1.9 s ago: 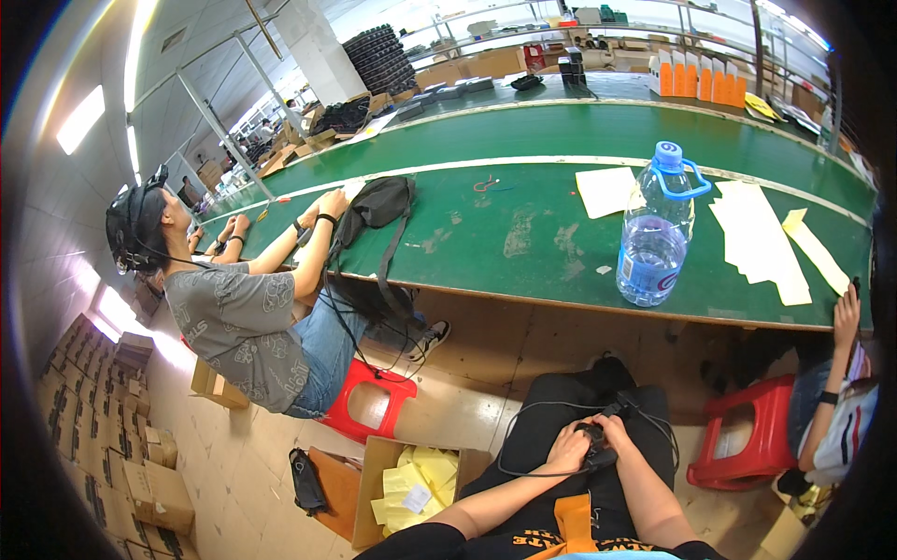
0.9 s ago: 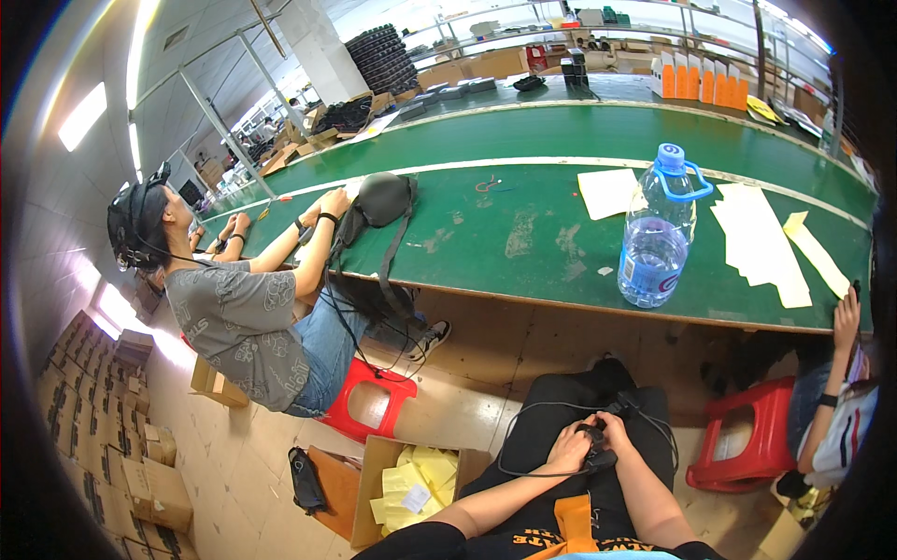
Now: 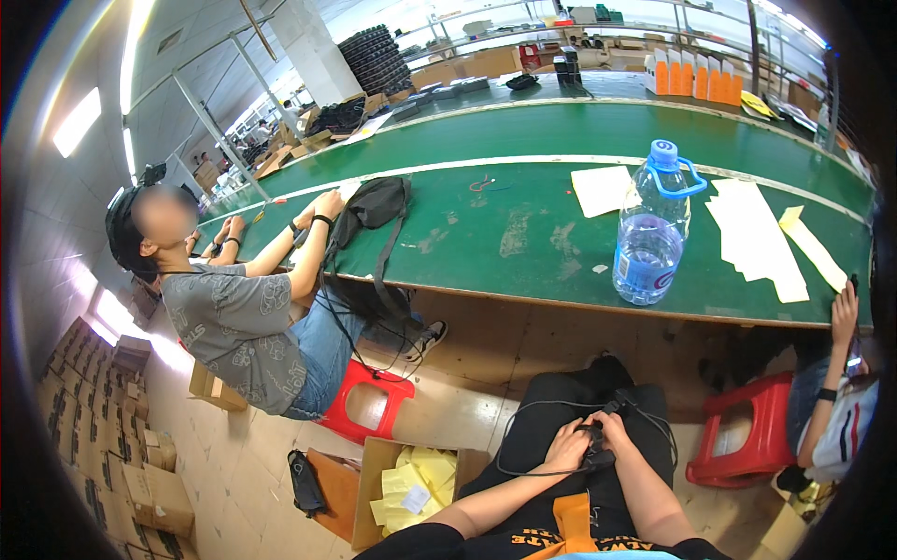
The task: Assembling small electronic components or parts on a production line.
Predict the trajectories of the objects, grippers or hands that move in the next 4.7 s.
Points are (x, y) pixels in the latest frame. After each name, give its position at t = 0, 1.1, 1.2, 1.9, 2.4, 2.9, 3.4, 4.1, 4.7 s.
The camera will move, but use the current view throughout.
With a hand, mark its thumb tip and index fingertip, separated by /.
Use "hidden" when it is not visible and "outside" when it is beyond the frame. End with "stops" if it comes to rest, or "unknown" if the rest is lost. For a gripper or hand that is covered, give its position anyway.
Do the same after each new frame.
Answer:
small black wired camera device: (596, 449) (579, 441) (579, 442) (575, 434) stops
right hand: (596, 415)/(596, 418) (578, 409)/(572, 416) (579, 409)/(573, 416) (575, 412)/(572, 418) stops

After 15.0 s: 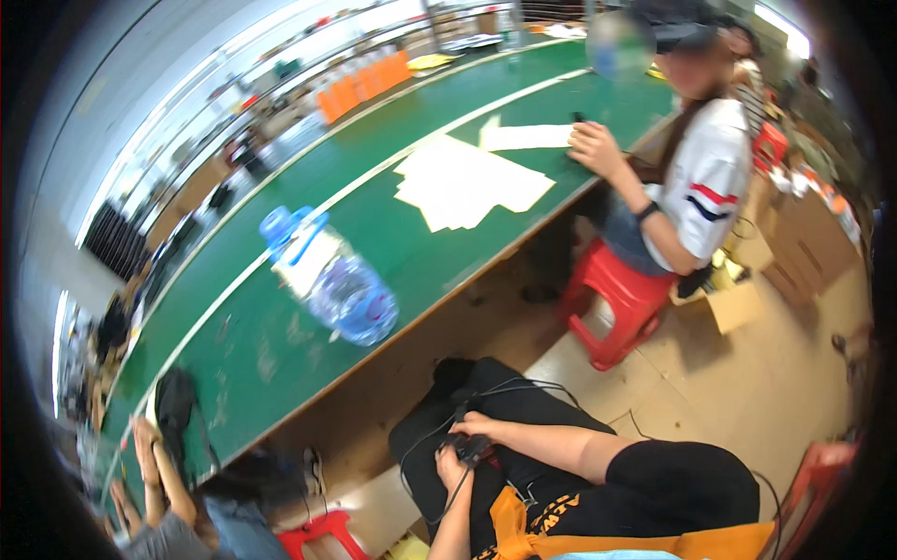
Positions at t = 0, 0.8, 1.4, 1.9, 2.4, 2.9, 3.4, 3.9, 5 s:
small black wired camera device: (469, 448) (448, 450) (455, 452) (454, 451) (457, 450) (473, 449) (479, 445) (478, 445) (455, 450)
right hand: (449, 431)/(447, 433) (431, 429)/(435, 434) (441, 434)/(443, 437) (435, 432)/(438, 435) (438, 433)/(442, 438) (452, 432)/(452, 436) (456, 429)/(458, 432) (458, 430)/(456, 435) (441, 437)/(445, 441)

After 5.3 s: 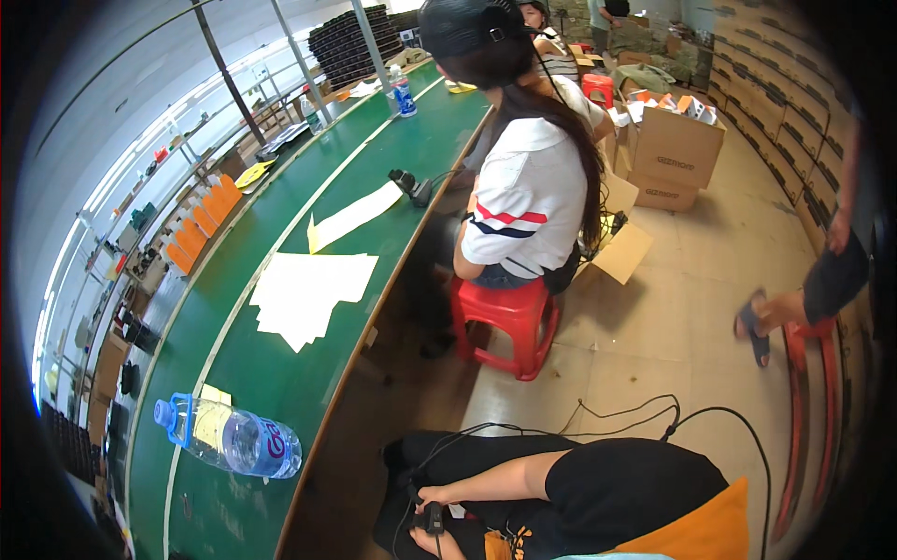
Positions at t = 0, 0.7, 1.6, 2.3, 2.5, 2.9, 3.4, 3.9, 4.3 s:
small black wired camera device: (430, 518) (448, 495) stops
right hand: (413, 513)/(421, 513) (424, 494)/(427, 493) (426, 484)/(430, 489) (425, 486)/(428, 490) (425, 488)/(427, 493) (428, 486)/(431, 487) (424, 490)/(426, 493) (427, 493)/(431, 492) (427, 492)/(434, 494)

